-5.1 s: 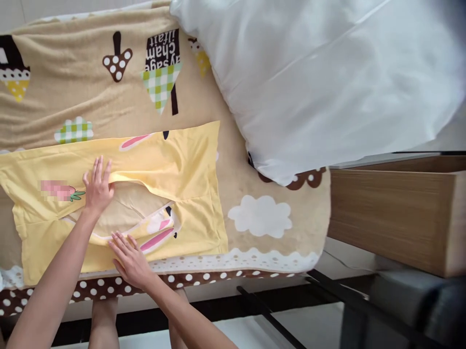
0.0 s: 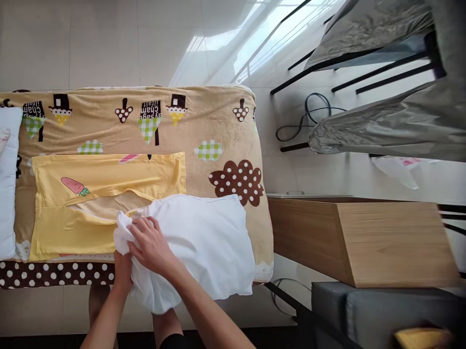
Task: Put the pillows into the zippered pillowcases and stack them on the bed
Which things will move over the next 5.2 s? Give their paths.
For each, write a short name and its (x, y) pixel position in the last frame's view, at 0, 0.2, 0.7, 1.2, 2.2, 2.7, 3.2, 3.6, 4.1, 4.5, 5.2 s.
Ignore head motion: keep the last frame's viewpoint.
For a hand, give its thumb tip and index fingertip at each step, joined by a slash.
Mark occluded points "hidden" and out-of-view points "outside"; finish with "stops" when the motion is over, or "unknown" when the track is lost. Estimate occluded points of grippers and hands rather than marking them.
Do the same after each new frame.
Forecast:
yellow pillowcase with carrot print: (106, 189) (106, 189) (106, 189) (96, 176) (95, 171) (96, 170) (96, 168) (91, 164) (97, 168) (101, 169) (102, 168)
white pillow: (195, 247) (187, 243) (197, 241) (164, 223) (163, 219) (164, 216) (161, 214) (165, 218) (158, 218) (156, 212) (159, 212)
left hand: (129, 242)/(128, 236) (126, 239)/(125, 234) (115, 239)/(118, 234) (113, 231)/(111, 227) (81, 198)/(84, 200) (82, 201)/(85, 203) (83, 201)/(81, 206) (85, 191)/(81, 200) (86, 194)/(87, 196) (93, 183)/(93, 190) (81, 198)/(81, 193)
right hand: (129, 249)/(127, 238) (131, 286)/(127, 240) (150, 240)/(143, 225) (107, 220)/(99, 209) (94, 210)/(87, 204) (86, 198)/(85, 198) (105, 219)/(96, 204) (81, 208)/(74, 211) (110, 189)/(119, 182) (97, 193)/(95, 191) (106, 182)/(106, 181)

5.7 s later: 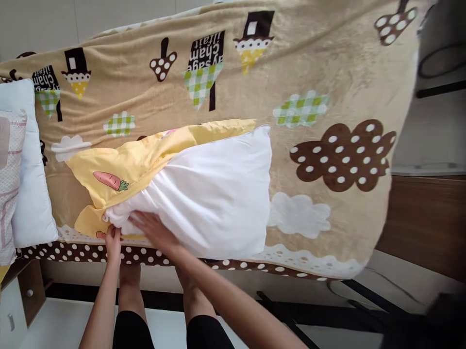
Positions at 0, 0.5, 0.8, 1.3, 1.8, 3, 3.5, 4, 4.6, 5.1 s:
yellow pillowcase with carrot print: (138, 163) (132, 151) (134, 151) (135, 160) (131, 172) (143, 170) (235, 156) stops
white pillow: (204, 194) (201, 194) (203, 194) (202, 195) hidden (201, 222) (193, 236) (194, 224) (189, 228) (170, 214)
left hand: (120, 225)/(118, 225) (119, 204)/(119, 212) (122, 220)/(118, 233) (129, 238)/(131, 245) (151, 254)/(147, 269) (167, 193)/(169, 179) (213, 219)/(219, 196) (246, 246)/(282, 211) (216, 238)/(238, 219) (171, 229)/(187, 221)
right hand: (147, 230)/(127, 220) (143, 196)/(124, 191) (143, 195)/(126, 193) (126, 223)/(116, 218) unknown

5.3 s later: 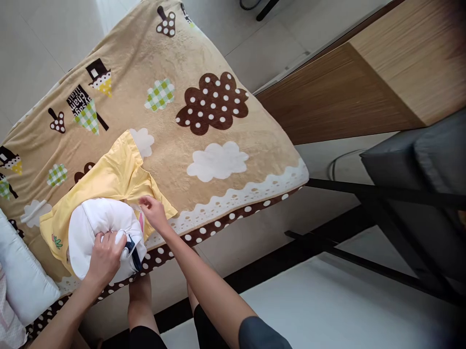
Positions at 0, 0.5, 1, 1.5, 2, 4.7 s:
yellow pillowcase with carrot print: (106, 182) (103, 183) (102, 188) (106, 189) (103, 188) outside
white pillow: (104, 236) (105, 230) (112, 232) (114, 231) (124, 231) outside
left hand: (112, 246)/(123, 239) (111, 231)/(120, 222) (132, 226)/(138, 228) (115, 212)/(123, 204) (141, 208)/(138, 197) outside/(49, 347)
right hand: (140, 207)/(135, 205) (139, 205)/(137, 200) (137, 193)/(131, 195) (149, 209)/(144, 190) (153, 196)/(146, 192) outside

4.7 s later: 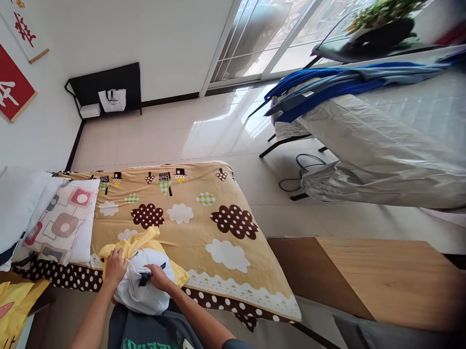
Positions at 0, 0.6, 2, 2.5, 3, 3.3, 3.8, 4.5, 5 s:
yellow pillowcase with carrot print: (138, 245) (135, 238) (181, 195) (171, 201) (163, 218) (160, 224) (159, 244) (156, 242) (163, 216)
white pillow: (144, 281) (146, 275) (174, 244) (173, 247) (164, 250) (164, 247) (168, 235) (168, 233) (164, 234)
left hand: (124, 259)/(125, 252) (136, 250)/(137, 248) (129, 231)/(119, 213) (122, 217)/(121, 216) (128, 226)/(125, 221) (140, 234)/(138, 227) (150, 220)/(148, 224) (149, 226)/(146, 227) (143, 212)/(137, 210)
right hand: (153, 277)/(148, 277) (156, 252)/(152, 256) unknown

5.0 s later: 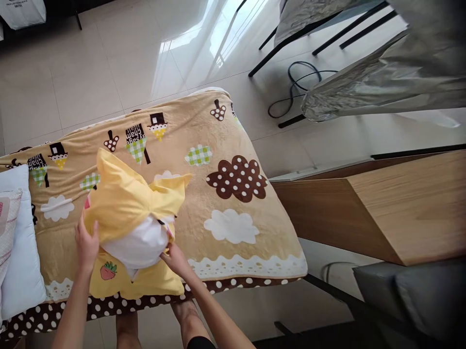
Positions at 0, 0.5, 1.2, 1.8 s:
yellow pillowcase with carrot print: (131, 208) (119, 207) (122, 193) (130, 204)
white pillow: (137, 242) (144, 213) (137, 217) (141, 221)
left hand: (94, 220)/(84, 214) (145, 242)/(144, 241) (138, 230)/(145, 212) (163, 232)/(169, 220)
right hand: (161, 242)/(165, 240) (168, 202)/(171, 204) (164, 213)/(172, 201) (176, 225)/(163, 212)

